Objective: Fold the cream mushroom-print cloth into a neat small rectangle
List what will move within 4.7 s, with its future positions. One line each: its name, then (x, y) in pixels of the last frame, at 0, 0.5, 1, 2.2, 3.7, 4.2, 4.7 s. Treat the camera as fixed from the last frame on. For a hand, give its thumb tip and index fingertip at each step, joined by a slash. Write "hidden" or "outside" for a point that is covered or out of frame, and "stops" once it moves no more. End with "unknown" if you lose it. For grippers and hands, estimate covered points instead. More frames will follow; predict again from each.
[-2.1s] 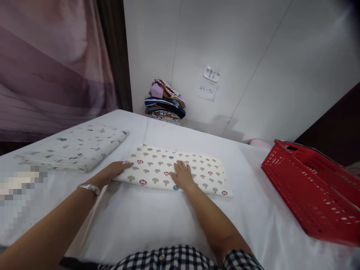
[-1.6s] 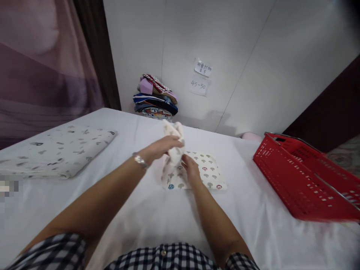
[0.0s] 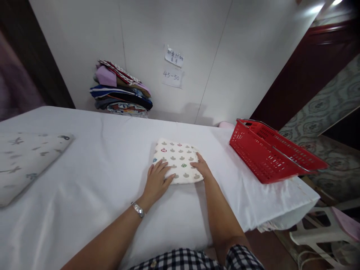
cream mushroom-print cloth: (178, 160) (163, 161) (147, 173) (152, 172) (135, 179) stops
left hand: (173, 175)/(172, 169) (138, 156)/(143, 155) unknown
right hand: (190, 162)/(196, 152) (159, 148)/(170, 130) (107, 176)/(103, 170) (127, 159)/(126, 153) (98, 158)/(97, 157) (97, 158)/(91, 153) (96, 154)/(96, 150)

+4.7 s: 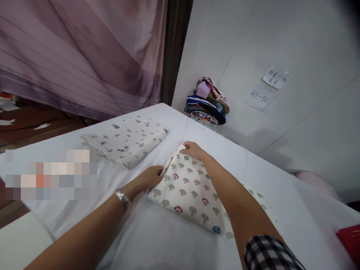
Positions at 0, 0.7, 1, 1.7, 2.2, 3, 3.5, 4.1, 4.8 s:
cream mushroom-print cloth: (200, 197) (195, 195) (193, 194) (193, 194) (208, 191) (203, 195) (205, 192) (243, 214) (245, 209)
left hand: (166, 178)/(166, 177) (150, 182)/(147, 188) (151, 174)/(148, 185) (157, 168)/(151, 173) (158, 168)/(152, 172) (158, 167)/(152, 173) (160, 166)/(152, 171) (263, 184)/(249, 183) (279, 245)/(273, 240)
right hand: (181, 153)/(181, 149) (179, 152)/(177, 149) (177, 152)/(174, 147) (177, 150)/(178, 145) (171, 175)/(172, 161) (187, 179)/(188, 168) (212, 194)/(215, 181) (256, 213)/(243, 197) (281, 230)/(275, 232)

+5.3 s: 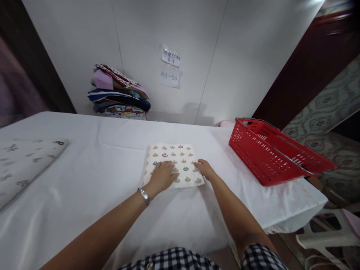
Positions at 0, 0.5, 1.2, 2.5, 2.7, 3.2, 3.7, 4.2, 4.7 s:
cream mushroom-print cloth: (174, 164) (174, 165) (158, 164) (150, 162) (150, 160) (151, 160) (151, 161) (150, 161) (154, 165)
left hand: (179, 172)/(177, 167) (158, 170)/(149, 163) (166, 182)/(166, 171) (150, 181)/(152, 173) (165, 185)/(166, 172) (158, 177)/(162, 170) (156, 184)/(161, 176) (159, 179)/(158, 172) (143, 141)/(141, 141)
right hand: (194, 162)/(194, 163) (194, 165)/(198, 168) (192, 160)/(191, 162) (173, 180)/(174, 172) (171, 184)/(171, 175) (171, 187)/(170, 174) (176, 181)/(173, 176) (186, 155)/(184, 153) (178, 149)/(175, 146)

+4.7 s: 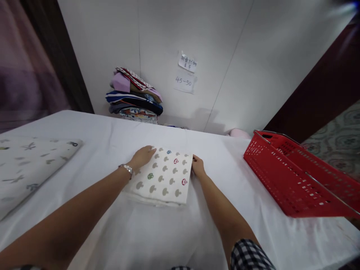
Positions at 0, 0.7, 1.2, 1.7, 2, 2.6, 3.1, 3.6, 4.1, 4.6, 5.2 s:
left hand: (155, 149)/(153, 148) (159, 146)/(153, 146) (159, 147)/(153, 147) (158, 145)/(153, 147) (156, 144)/(153, 147) (156, 145)/(152, 150) (155, 144)/(152, 148) (193, 173)/(191, 162) (176, 168)/(181, 162) (175, 160)/(178, 155) (183, 165)/(186, 151)

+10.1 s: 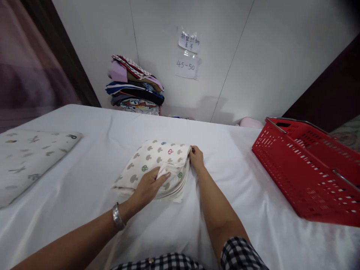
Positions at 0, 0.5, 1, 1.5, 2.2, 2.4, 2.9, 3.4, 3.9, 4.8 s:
left hand: (168, 171)/(164, 178) (159, 165)/(160, 168) (160, 164)/(161, 167) (157, 163)/(160, 163) (156, 170)/(161, 167) (149, 161)/(150, 152) (147, 160)/(148, 151) (147, 160)/(147, 151) (159, 166)/(160, 155) (156, 162)/(153, 152)
right hand: (190, 150)/(188, 148) (187, 152)/(188, 144) (189, 154)/(191, 144) (183, 160)/(182, 162) (178, 162)/(180, 162) (181, 161)/(183, 161) (184, 159)/(182, 162) (183, 163)/(185, 163) (183, 165)/(184, 164) (183, 160)/(183, 164)

